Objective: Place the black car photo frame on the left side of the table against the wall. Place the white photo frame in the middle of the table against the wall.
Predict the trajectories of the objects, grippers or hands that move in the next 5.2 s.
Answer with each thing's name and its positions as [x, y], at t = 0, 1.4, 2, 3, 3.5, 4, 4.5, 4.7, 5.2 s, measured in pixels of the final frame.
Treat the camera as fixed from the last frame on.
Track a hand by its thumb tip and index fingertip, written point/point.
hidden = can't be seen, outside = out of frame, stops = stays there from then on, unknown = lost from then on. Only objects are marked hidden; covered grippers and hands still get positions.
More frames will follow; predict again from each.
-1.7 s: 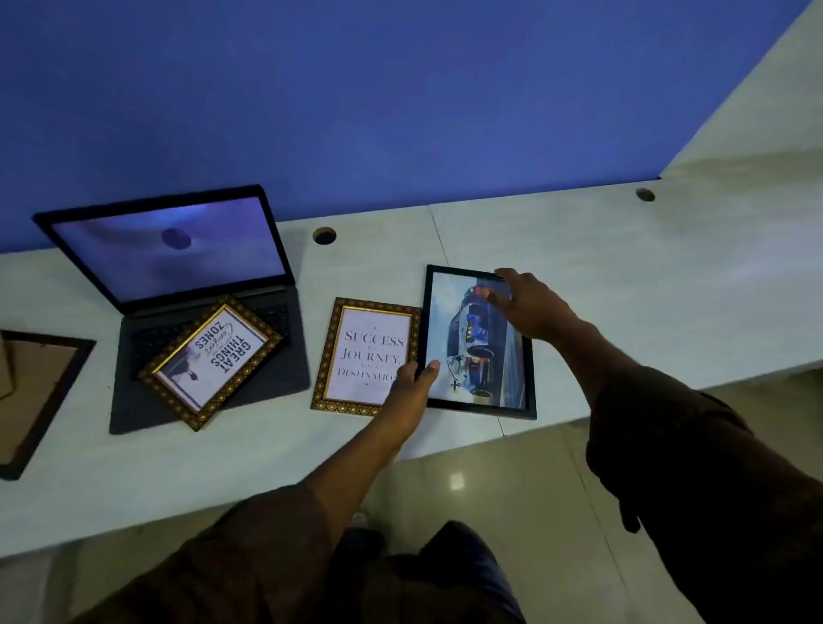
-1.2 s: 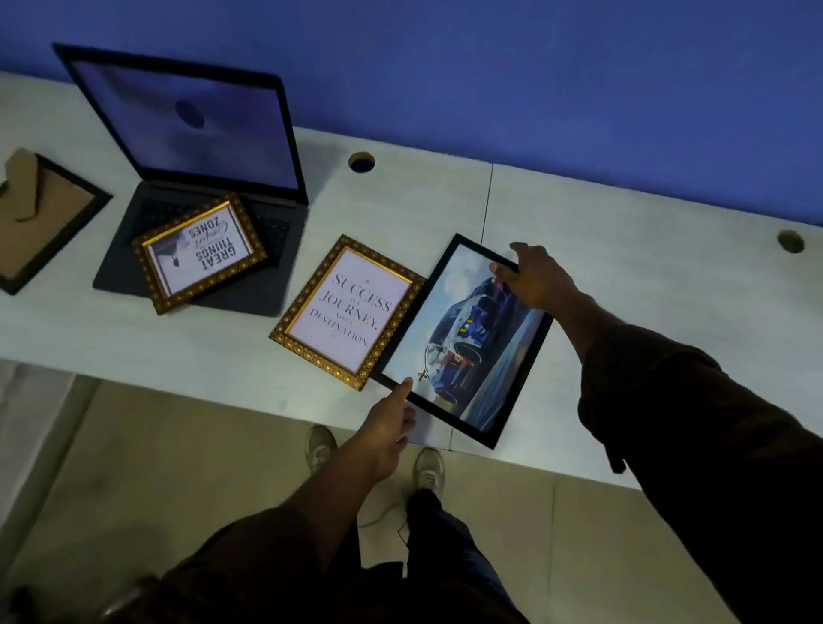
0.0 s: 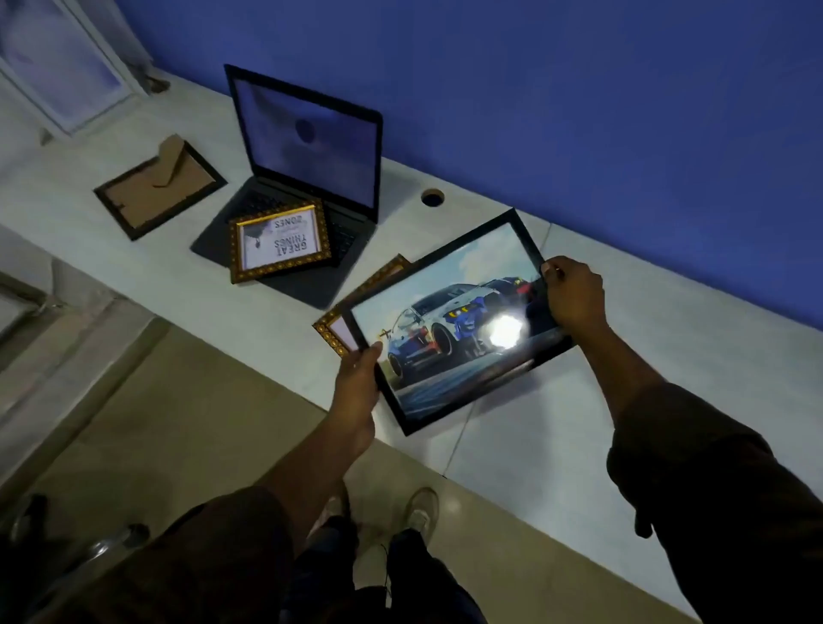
black car photo frame: [459, 322] outside outside [221, 53] [197, 32] [204, 39] stops
large white patterned photo frame: [54, 62] [54, 62] [54, 62] [54, 62] [54, 62] [54, 62] [54, 62] [77, 72] [75, 76]
left hand: [381, 349]/[384, 349] outside outside [150, 37]/[161, 22] [131, 21]/[127, 21] outside outside outside outside
right hand: [554, 266]/[546, 276] outside outside [257, 62]/[270, 69] [219, 13]/[241, 27] [83, 20]/[107, 23] outside outside [73, 22]/[64, 17]

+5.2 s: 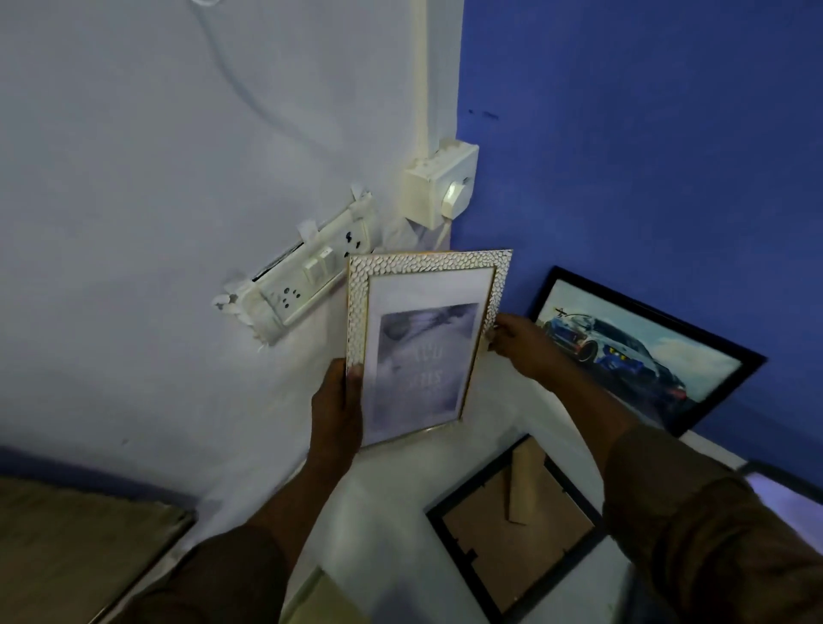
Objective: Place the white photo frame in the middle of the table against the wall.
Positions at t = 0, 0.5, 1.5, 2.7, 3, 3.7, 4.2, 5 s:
large white patterned photo frame: [422, 350] [560, 452] outside outside outside outside outside outside
left hand: [353, 371]/[361, 384] [464, 393]/[459, 417] [614, 568]/[593, 593] outside outside outside outside outside
right hand: [492, 339]/[477, 330] [755, 348]/[753, 385] outside unknown

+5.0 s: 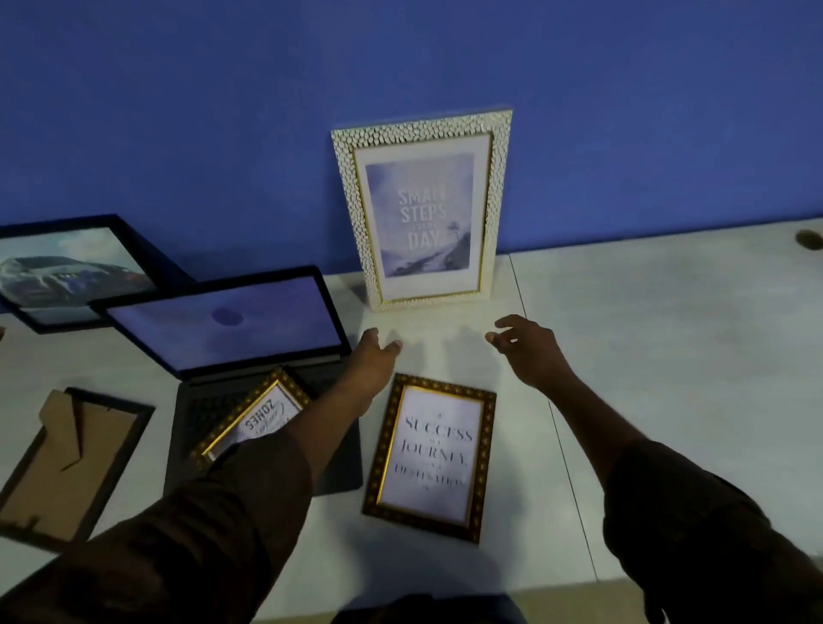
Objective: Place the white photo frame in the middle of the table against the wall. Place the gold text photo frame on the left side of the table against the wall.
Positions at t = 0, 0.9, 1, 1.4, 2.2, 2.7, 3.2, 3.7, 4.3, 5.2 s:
gold 'Success is a Journey' photo frame: [432, 455] [436, 460] [430, 469] [392, 460] outside outside outside outside outside outside
left hand: [398, 342]/[380, 336] [387, 457]/[397, 462] [382, 467]/[395, 476] [307, 513]/[322, 497] outside outside outside outside outside outside
right hand: [486, 336]/[495, 333] [484, 470]/[477, 480] [486, 482]/[475, 491] [450, 473]/[436, 477] outside outside outside outside outside outside

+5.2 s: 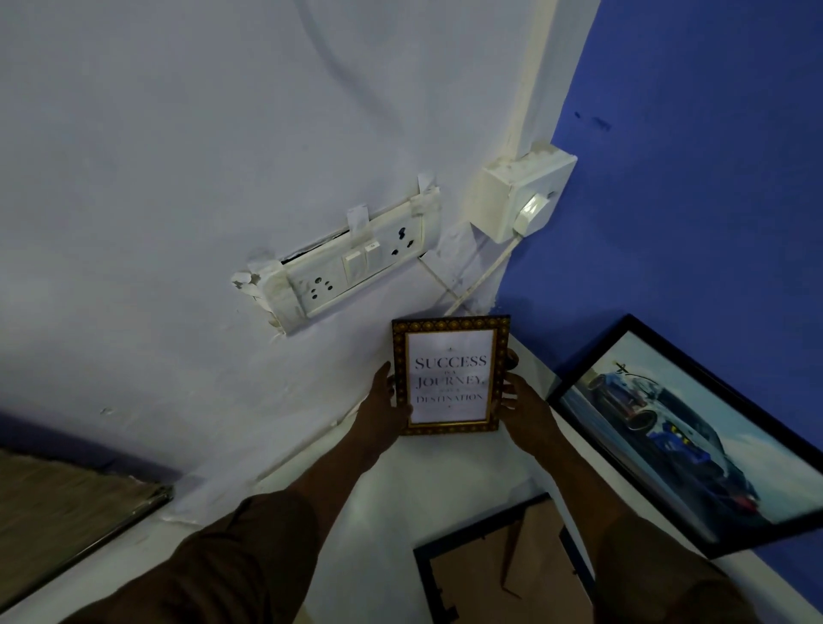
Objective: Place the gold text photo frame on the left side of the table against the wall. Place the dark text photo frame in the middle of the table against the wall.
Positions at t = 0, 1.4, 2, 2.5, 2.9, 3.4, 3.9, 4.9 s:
gold 'Success is a Journey' photo frame: [449, 374] [436, 365] [433, 363] [427, 357] stops
dark 'Stay Focused' photo frame: [504, 573] [504, 573] [504, 573] [504, 573] [504, 588] [506, 570] outside outside
left hand: [409, 408]/[385, 364] [401, 399]/[385, 372] [404, 409]/[373, 379] [460, 540]/[438, 502] [470, 559]/[457, 540] [466, 529]/[449, 545] outside unknown
right hand: [488, 400]/[490, 378] [473, 395]/[488, 355] [478, 404]/[498, 365] [561, 577]/[587, 541] outside outside outside unknown

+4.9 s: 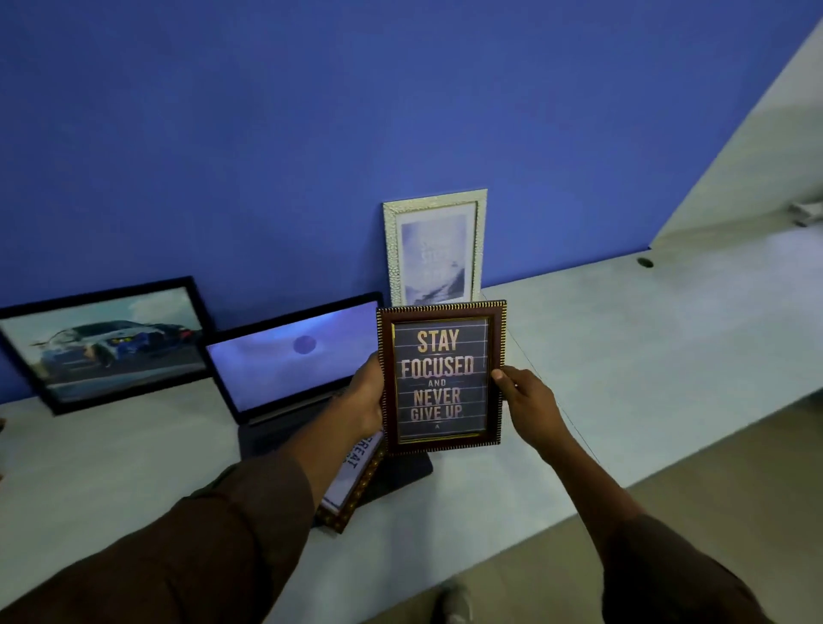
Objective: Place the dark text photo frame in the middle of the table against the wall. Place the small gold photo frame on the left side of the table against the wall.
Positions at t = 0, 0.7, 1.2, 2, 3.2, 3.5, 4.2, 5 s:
dark 'Stay Focused' photo frame: [441, 377] [484, 350] [492, 358] [503, 357] [503, 357] [503, 357] hidden hidden
small gold 'Great Things' photo frame: [354, 472] [354, 472] [354, 472] [354, 472] [348, 447] [315, 440] [112, 508] [7, 509]
left hand: [410, 340]/[426, 363] [454, 329]/[462, 346] [451, 339]/[472, 348] [407, 375]/[418, 388] [330, 443]/[324, 450] [233, 419]/[217, 426] outside/[38, 551] outside
right hand: [498, 369]/[489, 372] [523, 332]/[518, 342] [530, 347]/[524, 354] [513, 398]/[517, 415] [373, 425]/[375, 414] [323, 399]/[315, 401] [161, 404]/[163, 431] [61, 411]/[50, 441]

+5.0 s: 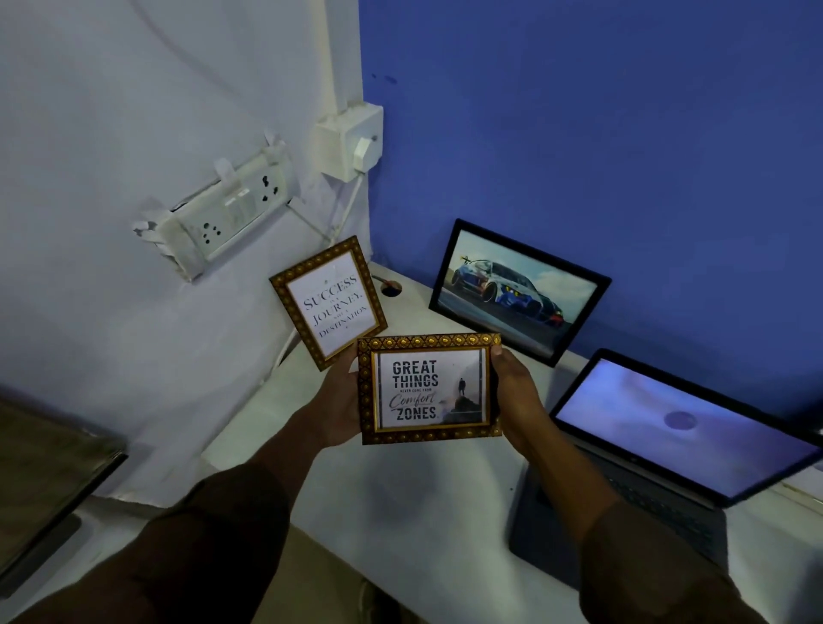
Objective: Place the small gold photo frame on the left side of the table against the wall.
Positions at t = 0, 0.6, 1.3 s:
small gold 'Great Things' photo frame: [430, 387] [437, 368] [430, 383]
right hand: [498, 347]/[471, 358] [495, 323]/[474, 339] [486, 342]/[466, 360]

